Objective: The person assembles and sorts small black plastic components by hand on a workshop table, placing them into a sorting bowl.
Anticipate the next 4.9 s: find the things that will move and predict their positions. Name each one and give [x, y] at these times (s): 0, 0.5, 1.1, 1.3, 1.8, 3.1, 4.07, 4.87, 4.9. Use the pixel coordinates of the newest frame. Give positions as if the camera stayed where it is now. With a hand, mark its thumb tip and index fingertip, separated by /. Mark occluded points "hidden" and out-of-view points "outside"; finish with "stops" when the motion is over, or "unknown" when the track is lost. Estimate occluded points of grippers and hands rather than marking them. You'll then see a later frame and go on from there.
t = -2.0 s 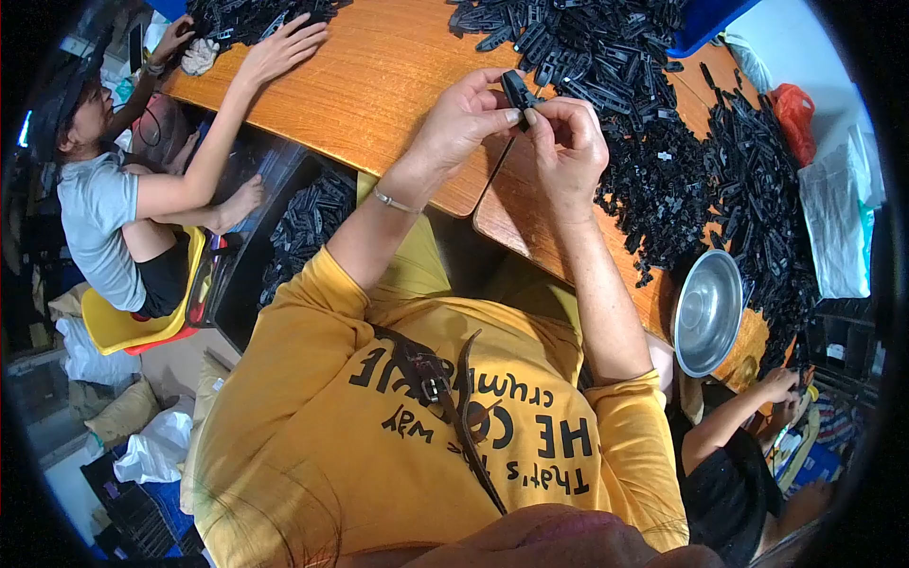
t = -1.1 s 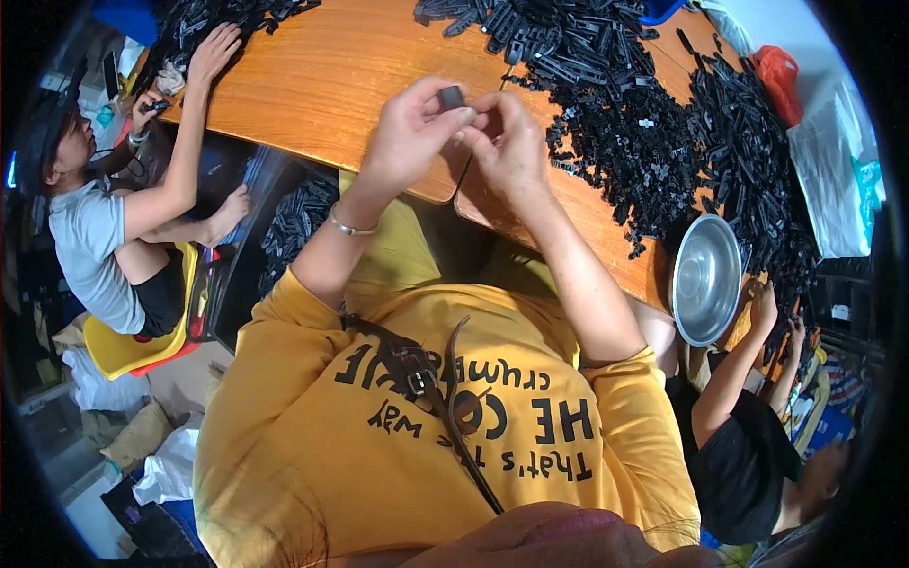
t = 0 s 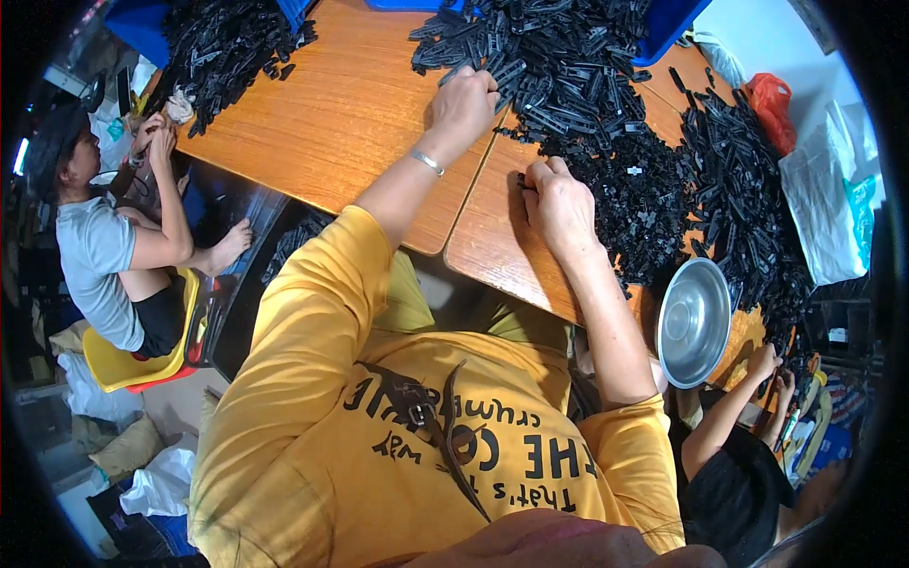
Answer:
black plastic clip: hidden [485, 119] [487, 121] [490, 125] [486, 144] hidden hidden hidden hidden
black plastic clip: hidden hidden hidden hidden hidden [495, 90] [496, 117] [480, 138] [475, 140]
small black insert: [523, 180] [522, 177] [516, 134] [514, 137] hidden hidden hidden hidden hidden
small black insert: hidden hidden hidden hidden hidden [525, 179] [515, 131] hidden hidden
left hand: [496, 96]/[491, 88] [479, 123]/[473, 112] [499, 133]/[500, 111] [502, 138]/[504, 116] [493, 160]/[500, 138] [485, 92]/[478, 82] [488, 129]/[493, 108] [487, 161]/[493, 125] [485, 163]/[491, 128]
right hand: [531, 192]/[534, 183] [526, 180]/[535, 171] [525, 142]/[533, 138] [528, 147]/[535, 144] [512, 160]/[514, 153] [528, 186]/[535, 173] [517, 143]/[526, 140] [480, 168]/[498, 159] [475, 170]/[494, 159]

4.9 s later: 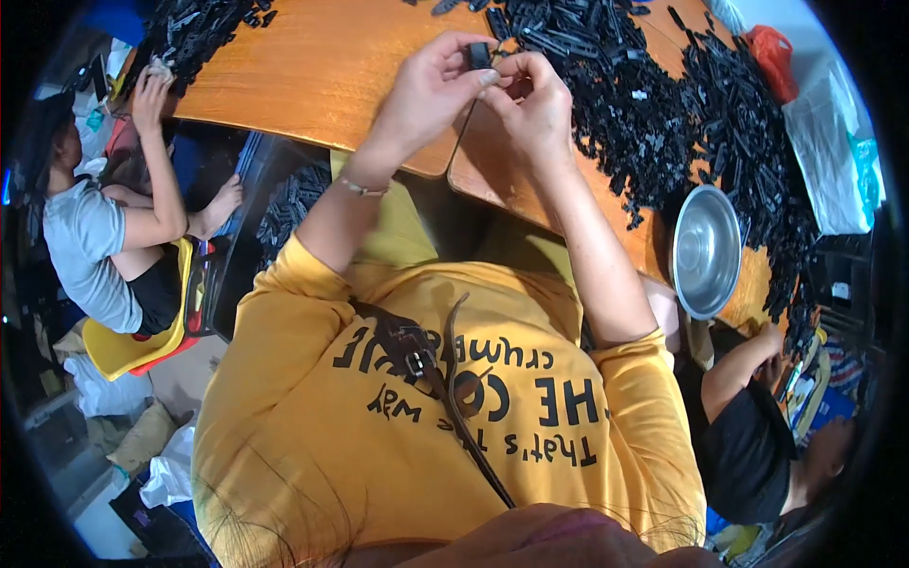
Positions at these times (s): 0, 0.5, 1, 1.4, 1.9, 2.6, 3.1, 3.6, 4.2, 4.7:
black plastic clip: hidden hidden hidden [483, 38] [503, 54] [459, 89] hidden hidden hidden hidden
black plastic clip: hidden hidden hidden hidden hidden hidden hidden [458, 17] [481, 35] [485, 37]
small black insert: hidden hidden [524, 129] [517, 87] [516, 62] hidden hidden hidden hidden hidden
small black insert: hidden hidden hidden hidden hidden hidden [503, 53] [493, 65] [497, 32] hidden
left hand: [491, 76]/[495, 43] [312, 178]/[318, 158] [500, 30]/[516, 20] [478, 40]/[483, 24] [497, 59]/[503, 35] [470, 107]/[474, 78] [420, 37]/[418, 24] [458, 7]/[458, 14] [469, 38]/[483, 17] [483, 47]/[488, 26]
right hand: [479, 88]/[499, 76] [527, 137]/[526, 132] [531, 136]/[532, 128] [518, 101]/[531, 97] [520, 65]/[531, 62] [454, 119]/[480, 108] [514, 52]/[509, 50] [494, 71]/[504, 65] [497, 40]/[513, 40] [497, 59]/[508, 55]

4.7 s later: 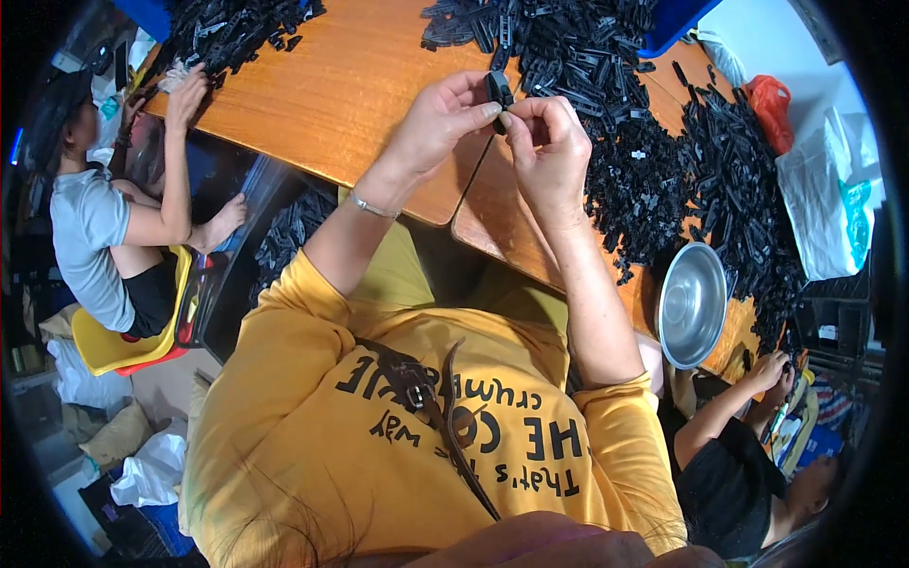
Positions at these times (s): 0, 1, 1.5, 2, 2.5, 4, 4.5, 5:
black plastic clip: hidden [505, 58] [503, 40] [500, 80] [510, 81] hidden hidden hidden
black plastic clip: hidden hidden hidden hidden hidden [558, 100] [542, 78] [520, 85]
small black insert: hidden hidden [517, 141] [520, 98] hidden hidden hidden hidden
small black insert: hidden hidden hidden hidden hidden hidden [533, 127] [534, 101]
left hand: [496, 107]/[502, 84] [434, 80]/[428, 72] [496, 61]/[491, 53] [503, 86]/[498, 58] [517, 101]/[517, 60] [545, 95]/[555, 85] [532, 91]/[525, 88] [509, 89]/[521, 76]
right hand: [508, 119]/[518, 116] [541, 134]/[538, 128] [517, 147]/[527, 141] [522, 108]/[535, 110] [521, 102]/[533, 99] [546, 131]/[541, 115] [541, 136]/[541, 125] [537, 110]/[548, 105]

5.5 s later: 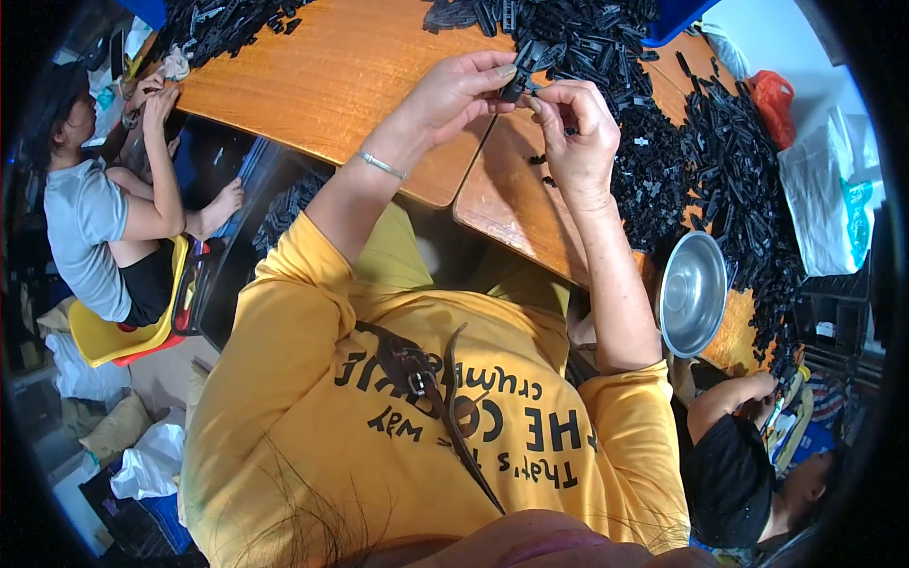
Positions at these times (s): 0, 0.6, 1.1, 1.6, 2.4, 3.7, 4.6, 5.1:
black plastic clip: [520, 74] [519, 89] [437, 124] hidden hidden hidden hidden hidden
black plastic clip: hidden hidden hidden hidden [528, 60] [501, 92] [392, 146] [329, 171]
left hand: [507, 71]/[525, 63] [522, 101]/[529, 74] [439, 141]/[449, 129] [451, 82]/[448, 69] [516, 75]/[512, 57] [516, 106]/[520, 86] [395, 145]/[397, 124] [332, 189]/[335, 173]
right hand: [536, 100]/[546, 98] [528, 102]/[540, 101] [429, 164]/[454, 160] [553, 107]/[547, 100] [544, 95]/[552, 87] [502, 120]/[521, 113] [395, 174]/[420, 165] [448, 149]/[465, 147]

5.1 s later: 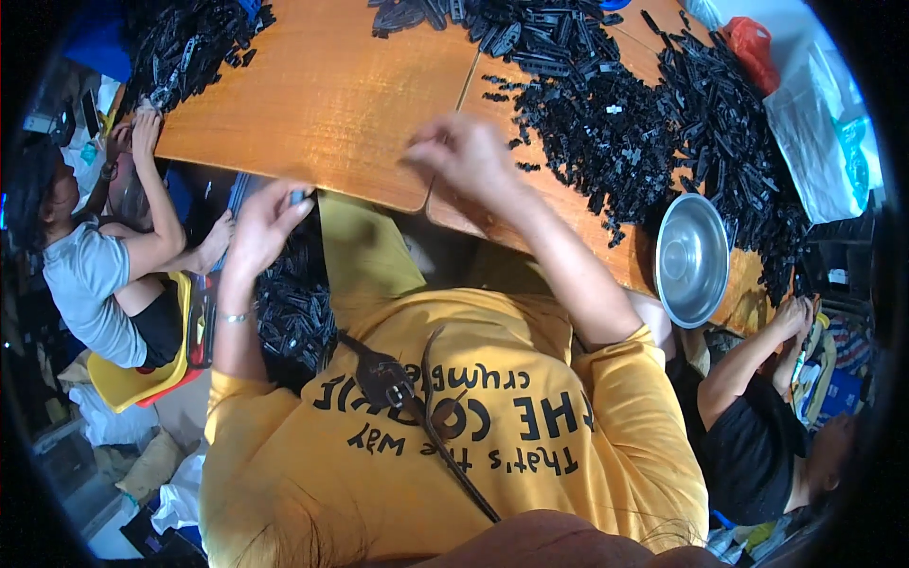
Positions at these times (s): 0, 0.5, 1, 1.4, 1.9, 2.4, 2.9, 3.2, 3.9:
black plastic clip: hidden [506, 35] [462, 67] [471, 85] [466, 81] [459, 95] [319, 204] hidden hidden
small black insert: hidden hidden [495, 102] [500, 84] [482, 86] hidden hidden hidden hidden
left hand: [307, 211]/[308, 195] [510, 49]/[499, 33] [451, 52]/[447, 45] [462, 87]/[456, 72] [476, 92]/[481, 74] [472, 108]/[475, 92] [313, 216]/[319, 203] [367, 109]/[367, 98] [456, 65]/[453, 47]
right hand: [410, 153]/[429, 147] [502, 109]/[497, 97] [499, 107]/[503, 92] [511, 95]/[519, 90] [490, 91]/[496, 86] [489, 109]/[491, 99] [411, 162]/[419, 147] [507, 88]/[490, 77] [477, 79]/[494, 84]

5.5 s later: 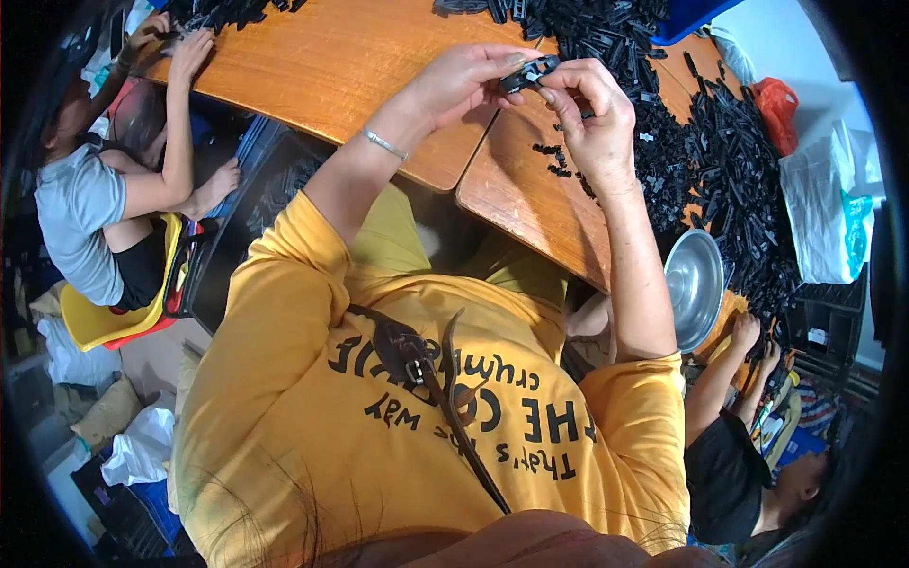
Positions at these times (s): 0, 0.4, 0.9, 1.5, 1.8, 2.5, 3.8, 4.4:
black plastic clip: [527, 75] [505, 99] [452, 133] hidden hidden hidden hidden hidden
black plastic clip: hidden hidden hidden hidden hidden [519, 53] [464, 118] hidden
small black insert: hidden hidden hidden [540, 126] [538, 103] [538, 67] hidden hidden
left hand: [517, 56]/[540, 59] [515, 79]/[528, 89] [448, 143]/[466, 118] [364, 102]/[364, 92] [458, 14]/[455, 3] [506, 51]/[515, 52] [464, 126]/[474, 105] [321, 103]/[318, 104]
right hand: [549, 90]/[554, 80] [539, 104]/[540, 100] [450, 151]/[468, 138] [547, 132]/[550, 124] [544, 111]/[554, 108] [543, 85]/[552, 81] [471, 135]/[485, 123] [440, 44]/[449, 34]

